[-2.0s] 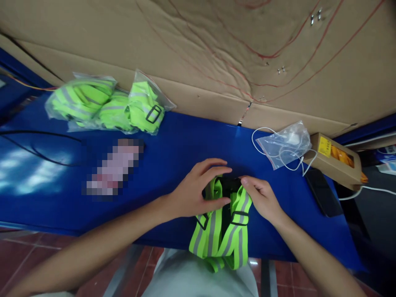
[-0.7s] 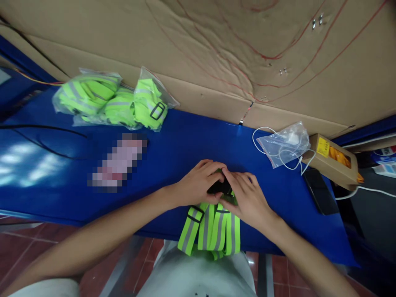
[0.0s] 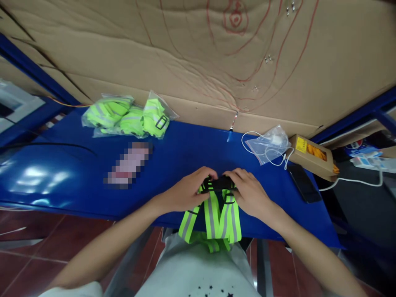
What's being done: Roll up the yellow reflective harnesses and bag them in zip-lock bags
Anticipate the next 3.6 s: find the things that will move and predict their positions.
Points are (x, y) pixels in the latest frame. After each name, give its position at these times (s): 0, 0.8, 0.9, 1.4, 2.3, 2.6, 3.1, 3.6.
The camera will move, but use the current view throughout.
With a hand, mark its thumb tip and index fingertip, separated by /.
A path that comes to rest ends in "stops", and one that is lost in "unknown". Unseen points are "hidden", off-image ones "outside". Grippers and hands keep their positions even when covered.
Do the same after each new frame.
yellow reflective harness: (212, 213) (207, 219) (207, 172) (226, 162) (226, 158) (227, 161) (233, 162) (225, 171)
left hand: (203, 190)/(214, 179) outside unknown
right hand: (238, 188)/(225, 175) outside/(384, 155) outside (289, 157)/(291, 144) (238, 172)/(226, 150) (245, 168)/(245, 141) (247, 167)/(253, 104) (235, 179)/(232, 178)

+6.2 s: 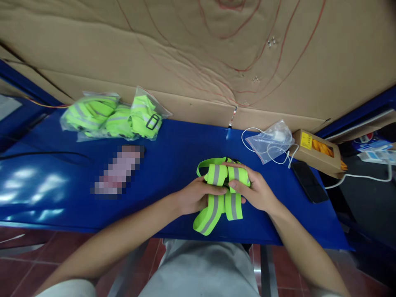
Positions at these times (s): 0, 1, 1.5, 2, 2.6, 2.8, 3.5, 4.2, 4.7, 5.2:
yellow reflective harness: (222, 191) (228, 191) (233, 192) (230, 209) (221, 204) (221, 197) (222, 197) (225, 193) (224, 190) (227, 182)
left hand: (229, 192)/(234, 182) (229, 198)/(236, 191) (237, 204)/(240, 187) (237, 212)/(243, 211) (230, 190)/(238, 195) (231, 189)/(236, 187) (231, 195)/(231, 184) (229, 201)/(236, 186) (227, 203)/(235, 188) unknown
right hand: (228, 183)/(222, 166) (264, 202)/(249, 151) (234, 191)/(228, 172) (252, 192)/(254, 170) (237, 200)/(226, 178) (233, 182)/(230, 158) (231, 189)/(227, 175) (234, 192)/(228, 180) (240, 193)/(232, 158) (227, 184)/(222, 167)

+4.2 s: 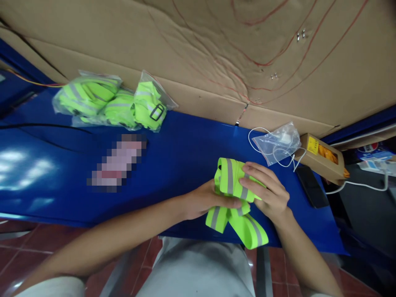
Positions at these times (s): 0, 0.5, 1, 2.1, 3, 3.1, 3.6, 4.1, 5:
yellow reflective harness: (236, 195) (235, 191) (237, 183) (233, 184) (314, 145) (307, 146) (280, 152) (255, 164) (238, 197)
clear zip-lock bag: (277, 144) (277, 144) (277, 144) (277, 144) (280, 146) (277, 145) (204, 156) (201, 155) (205, 169)
right hand: (245, 195)/(242, 182) (254, 196)/(244, 159) (236, 185)/(234, 167) (244, 190)/(230, 161) (331, 141)/(326, 137) (323, 141)/(318, 137) (292, 150)/(284, 140) (262, 163)/(253, 151) (244, 201)/(230, 177)

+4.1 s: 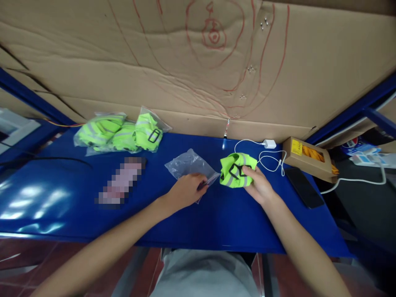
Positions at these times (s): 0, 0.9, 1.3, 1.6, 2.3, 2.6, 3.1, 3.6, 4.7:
yellow reflective harness: (237, 170) (222, 201) (222, 201) (224, 203) (233, 205) (229, 182) (226, 179) (223, 183) (194, 193)
clear zip-lock bag: (191, 167) (192, 179) (193, 174) (198, 176) (197, 181) (192, 182) (192, 185) (195, 186) (198, 193)
left hand: (208, 186)/(207, 188) (212, 186)/(213, 179) (204, 177)/(206, 171) (201, 207)/(218, 172) (216, 201)/(219, 168) (220, 203)/(217, 165) (224, 202)/(217, 166) (227, 202)/(219, 171) (231, 193)/(238, 176)
right hand: (240, 167)/(236, 159) (227, 204)/(216, 184) (221, 203)/(215, 191) (224, 207)/(214, 195) (241, 214)/(223, 191) (229, 181)/(228, 169) (221, 180)/(226, 166) (218, 181)/(221, 174) unknown

